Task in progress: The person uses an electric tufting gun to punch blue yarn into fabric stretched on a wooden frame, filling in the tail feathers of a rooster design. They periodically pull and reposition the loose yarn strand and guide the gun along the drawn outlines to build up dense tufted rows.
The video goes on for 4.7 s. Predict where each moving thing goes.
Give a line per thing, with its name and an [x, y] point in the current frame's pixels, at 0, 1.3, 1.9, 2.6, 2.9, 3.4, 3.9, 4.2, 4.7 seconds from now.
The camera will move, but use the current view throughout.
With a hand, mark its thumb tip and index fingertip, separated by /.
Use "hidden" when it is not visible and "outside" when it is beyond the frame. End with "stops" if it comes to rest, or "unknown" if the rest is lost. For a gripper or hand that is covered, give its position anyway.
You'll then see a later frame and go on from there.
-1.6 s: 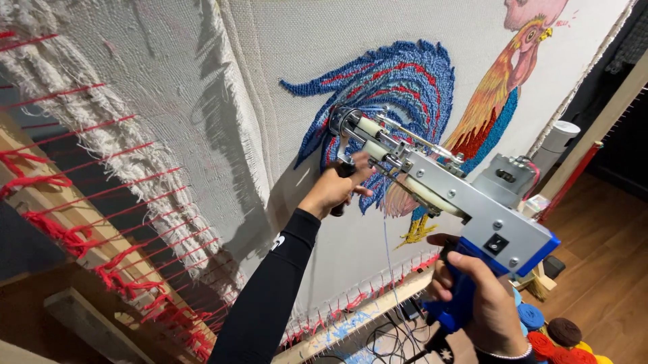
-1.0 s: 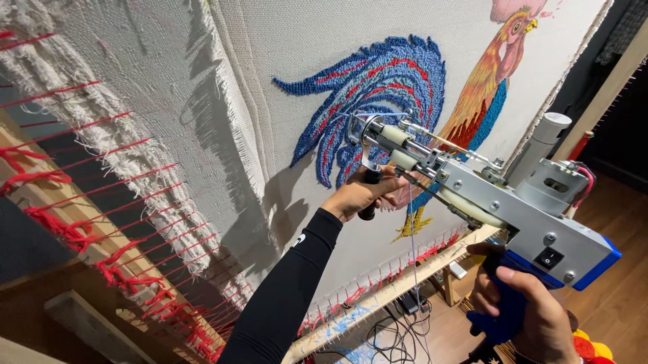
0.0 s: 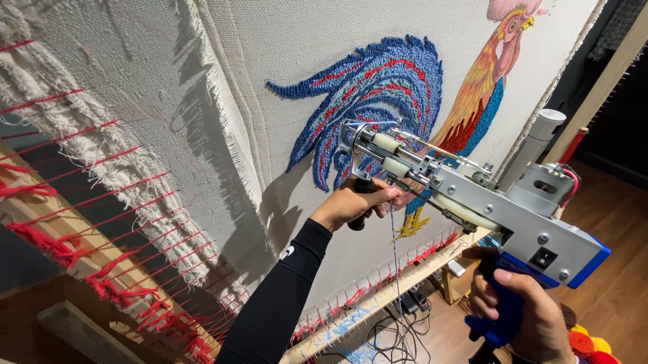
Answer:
silver and blue tufting gun: [478, 202] [451, 188] [437, 178] [497, 204] [510, 204] [480, 212] [507, 212] [508, 215] [499, 216]
blue yarn strand: [394, 243] [394, 229] [406, 232] [420, 236] [424, 239] [399, 250] [431, 248] [426, 251] [423, 247]
left hand: [394, 192]/[395, 199] [378, 171]/[380, 176] [365, 156]/[369, 166] [405, 183]/[408, 184] [412, 184]/[415, 184] [390, 201]/[394, 205] [321, 148]/[333, 142] [322, 140]/[328, 137] [347, 176]/[346, 165]
right hand: [501, 271]/[489, 277] [463, 252]/[442, 237] [443, 240]/[430, 238] [521, 282]/[492, 260] [534, 285]/[504, 277] [510, 285]/[489, 279] [534, 290]/[498, 266] [534, 292]/[496, 266] [529, 292]/[499, 278]

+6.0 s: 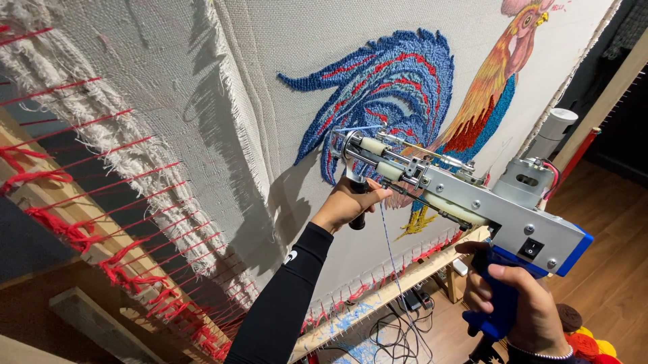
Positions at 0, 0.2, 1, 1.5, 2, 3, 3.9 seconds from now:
silver and blue tufting gun: [466, 197] [464, 195] [421, 201] [422, 190] [428, 188] [465, 200] [521, 205]
blue yarn strand: [388, 243] [388, 242] [384, 232] hidden hidden [383, 238] [410, 242]
left hand: [389, 192]/[381, 197] [389, 192]/[380, 196] [345, 173]/[344, 172] [344, 165]/[344, 165] [348, 162]/[348, 161] [384, 180]/[388, 176] [412, 187]/[421, 174]
right hand: [494, 267]/[469, 259] [492, 264]/[469, 258] [417, 260]/[401, 252] [420, 251]/[403, 245] [428, 248]/[410, 244] [487, 276]/[463, 262] [549, 291]/[510, 259]

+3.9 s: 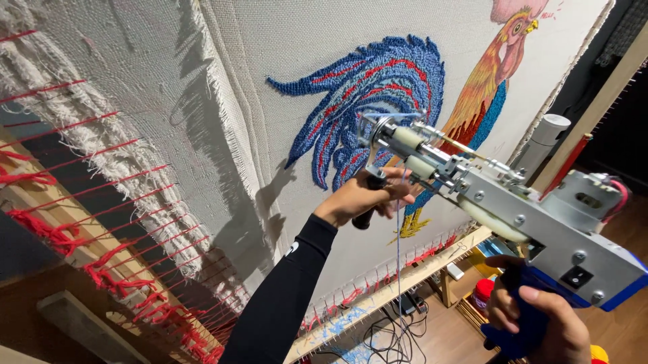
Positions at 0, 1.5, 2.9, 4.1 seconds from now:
silver and blue tufting gun: [504, 208] [454, 203] [411, 196] [402, 192]
blue yarn strand: [398, 243] [362, 257] [360, 246] [365, 229]
left hand: [400, 189]/[410, 176] [359, 201]/[362, 205] [335, 183]/[333, 186] [318, 169]/[315, 173]
right hand: [530, 292]/[495, 261] [483, 277]/[451, 251] [425, 263]/[405, 243] [405, 253]/[388, 249]

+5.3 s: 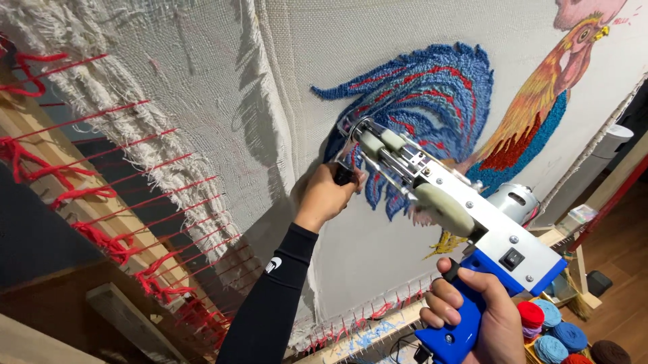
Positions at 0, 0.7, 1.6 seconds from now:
silver and blue tufting gun: [464, 202] [527, 223] [572, 244]
left hand: [364, 174]/[359, 180] [425, 200]/[427, 190] [462, 221]/[466, 214]
right hand: [465, 273]/[443, 267] [547, 310]/[511, 288] [607, 330]/[577, 303]

